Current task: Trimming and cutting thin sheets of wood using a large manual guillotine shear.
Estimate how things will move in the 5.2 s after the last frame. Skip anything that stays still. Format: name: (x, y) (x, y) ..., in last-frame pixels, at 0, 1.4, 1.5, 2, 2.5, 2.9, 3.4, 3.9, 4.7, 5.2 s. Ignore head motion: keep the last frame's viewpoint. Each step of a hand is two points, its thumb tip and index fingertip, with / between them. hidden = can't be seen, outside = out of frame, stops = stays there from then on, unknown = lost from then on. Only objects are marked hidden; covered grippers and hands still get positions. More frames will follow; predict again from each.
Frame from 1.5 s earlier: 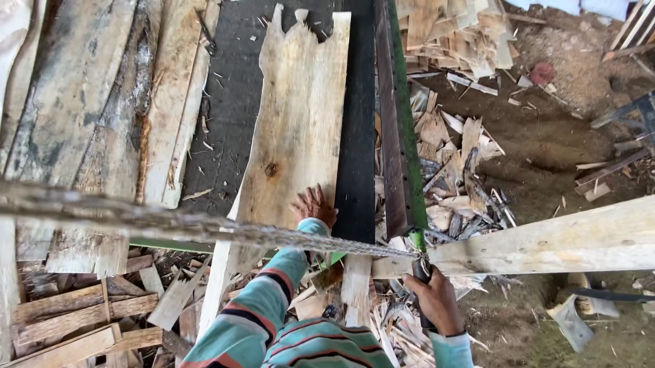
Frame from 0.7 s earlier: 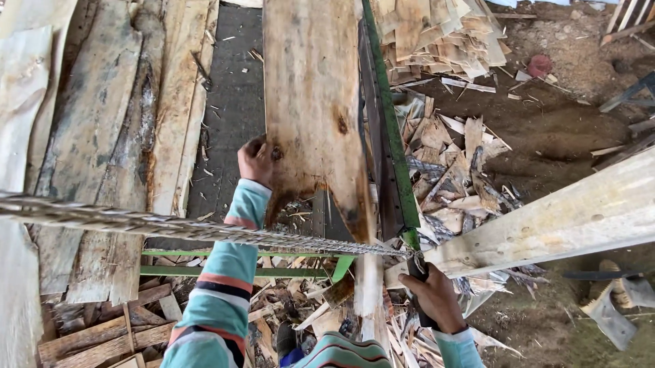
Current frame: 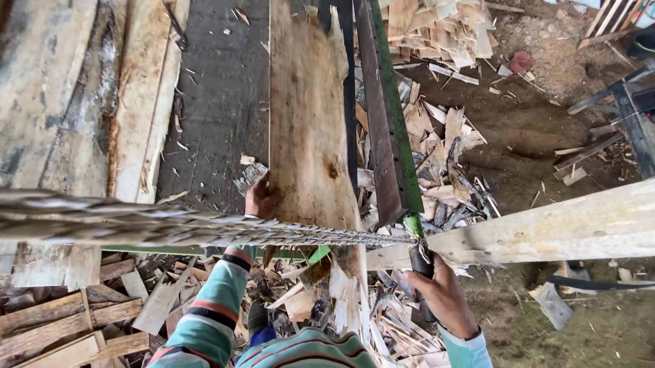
long narrow wood veneer sheet: (310, 133) (327, 127) (324, 128) (306, 128) (225, 162) (224, 163) (161, 197) (151, 196) (192, 157) (204, 153)
green guillotine blade arm with handle: (389, 123) (382, 137) (372, 143) (386, 137) (380, 132) (376, 127) (384, 133) (387, 140) (382, 152) (409, 137)
left hand: (284, 195)/(275, 173) (301, 181)/(294, 163) (297, 183)/(289, 163) (278, 184)/(269, 165) (145, 256)/(141, 232) (193, 261)/(195, 260) (94, 274)/(88, 262) (10, 245)/(17, 236) (137, 175)/(126, 173) (152, 164)/(149, 166)
right hand: (407, 275)/(414, 264) (398, 284)/(407, 274) (370, 287)/(378, 279) (401, 286)/(410, 280) (398, 282)/(407, 279) (400, 280)/(410, 282) (400, 284)/(409, 280) (401, 285)/(408, 280) (391, 296)/(404, 283) (442, 275)/(455, 272)

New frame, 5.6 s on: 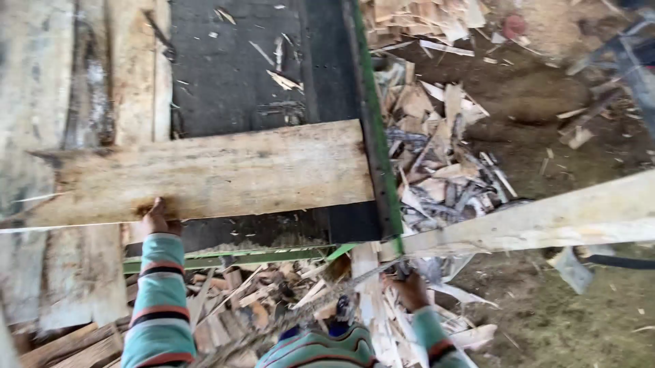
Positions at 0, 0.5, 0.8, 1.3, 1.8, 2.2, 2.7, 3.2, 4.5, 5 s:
long narrow wood veneer sheet: (205, 176) (170, 177) (292, 194) (308, 196) (239, 203) (210, 215) (188, 244) (149, 220) (206, 162) (175, 205)
green guillotine blade arm with handle: (374, 128) (377, 100) (373, 104) (378, 119) (380, 131) (372, 122) (382, 125) (388, 127) (383, 134) (392, 112)
left hand: (155, 190)/(156, 190) (98, 118)/(95, 115) (224, 183)/(198, 174) (303, 267)/(295, 252) (169, 268)/(179, 262) (246, 256)/(257, 249) (150, 295)/(163, 277) outside/(13, 352) (152, 193)/(151, 194) (125, 223)/(140, 218)
right hand: (392, 256)/(399, 251) (415, 261)/(423, 260) (410, 257)/(416, 262) (409, 265)/(422, 265) (408, 266)/(417, 263) (413, 260)/(421, 255) (416, 264)/(425, 257) (417, 264)/(424, 254) (409, 272)/(415, 251) (447, 236)/(449, 238)

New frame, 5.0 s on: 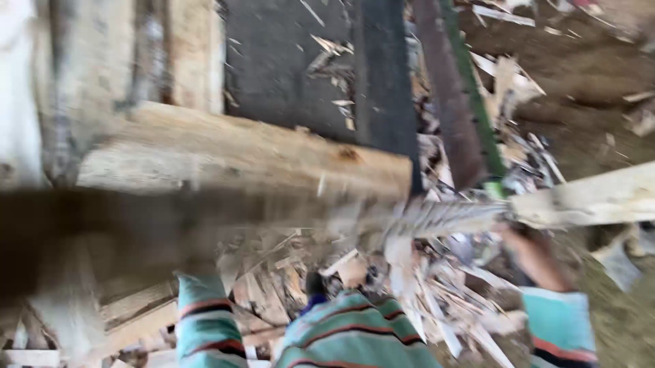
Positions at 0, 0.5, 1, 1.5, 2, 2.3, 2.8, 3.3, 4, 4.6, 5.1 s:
long narrow wood veneer sheet: (246, 169) (274, 258) (77, 342) hidden hidden hidden hidden hidden hidden hidden hidden
green guillotine blade arm with handle: (455, 92) (452, 105) stops
wide forked veneer sheet with oval hole: (15, 112) (15, 112) (15, 112) (15, 112) outside (45, 233) (80, 242) (88, 239) outside (252, 197) (274, 202)
left hand: (183, 190)/(195, 187) (279, 243)/(267, 237) (210, 269)/(198, 260) outside (96, 318)/(103, 304) (145, 351)/(149, 347) outside outside outside (131, 346)/(122, 345) (200, 329)/(152, 338)
right hand: (499, 227)/(500, 230) (400, 260)/(407, 246) (356, 266)/(351, 251) (44, 362)/(43, 338) (128, 277)/(139, 277) (197, 274)/(216, 261) (234, 274)/(242, 268) (258, 288)/(265, 258) (197, 258)/(206, 252) (385, 292)/(390, 282) (400, 307)/(411, 284)

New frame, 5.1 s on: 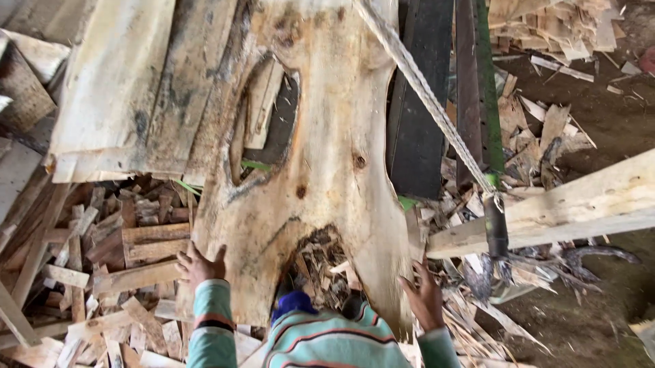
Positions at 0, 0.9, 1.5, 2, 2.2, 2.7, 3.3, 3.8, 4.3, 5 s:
green guillotine blade arm with handle: (477, 92) (477, 92) (477, 92) (477, 92) (477, 92) (477, 92) (487, 101) (482, 83) (488, 72) (486, 87)
wide forked veneer sheet with oval hole: (312, 158) (345, 159) (386, 164) (395, 150) (401, 161) (413, 161) (393, 167) (401, 144) (403, 152) (403, 156)
left hand: (227, 246)/(189, 241) (240, 216)/(240, 212) (266, 225)/(266, 217) (268, 244)/(267, 222) (252, 264)/(251, 237) (304, 203)/(306, 178) (328, 189)/(327, 180) (337, 163)/(337, 158) (347, 176)/(345, 162) (349, 175)/(348, 167)
right hand: (402, 279)/(418, 263) (455, 276)/(458, 272) (486, 288)/(491, 283) (472, 302)/(479, 294) (473, 321)/(479, 312) (491, 290)/(505, 276) (484, 224)/(495, 199) (485, 222)/(498, 196) (501, 214)/(509, 190) (488, 214)/(500, 187)

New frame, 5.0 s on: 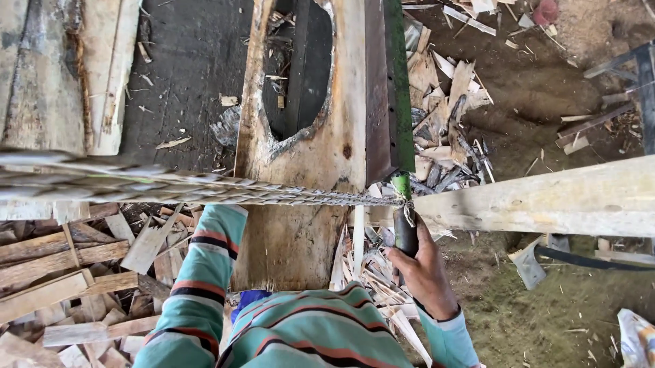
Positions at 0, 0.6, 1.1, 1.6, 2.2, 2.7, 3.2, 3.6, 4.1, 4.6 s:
green guillotine blade arm with handle: (388, 87) (378, 72) (389, 66) (375, 78) (362, 94) (376, 64) stops
wide forked veneer sheet with oval hole: (307, 158) (304, 142) (308, 157) (308, 150) (301, 137) (295, 167) (290, 152) (128, 160) outside hidden
left hand: (250, 178)/(249, 165) (250, 163)/(248, 150) (249, 177)/(246, 166) (252, 177)/(243, 170) (250, 157)/(248, 148) (251, 182)/(245, 176) (260, 194)/(255, 175) (104, 244)/(87, 224) outside (85, 318)/(78, 305)
right hand: (389, 249)/(401, 212) (386, 248)/(400, 214) (399, 249)/(416, 213) (373, 253)/(388, 227) (348, 255)/(360, 240) (395, 259)/(389, 242) (321, 278)/(330, 255) (271, 246)/(271, 211) outside (256, 293)/(255, 280)

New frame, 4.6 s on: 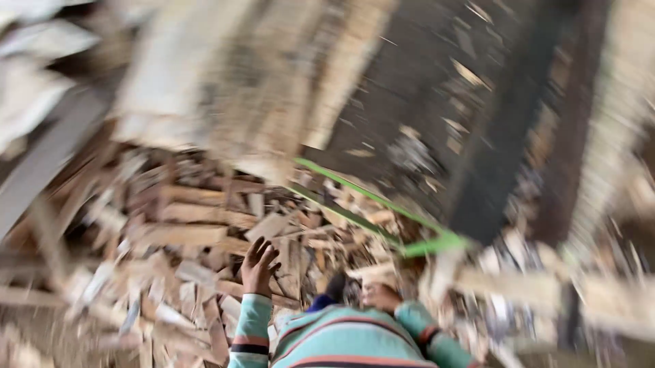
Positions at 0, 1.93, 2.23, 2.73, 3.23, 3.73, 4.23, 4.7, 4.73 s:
green guillotine blade arm with handle: (573, 133) (578, 190) (616, 167) outside outside stops
small irregular veneer offcut: hidden hidden (575, 163) outside outside (644, 190) outside outside outside
left hand: (266, 249)/(260, 239) (542, 335)/(539, 334) (569, 343)/(566, 337) (563, 324)/(589, 329) outside (650, 204)/(641, 201) outside/(646, 172) outside/(641, 105) (627, 108)/(617, 106)

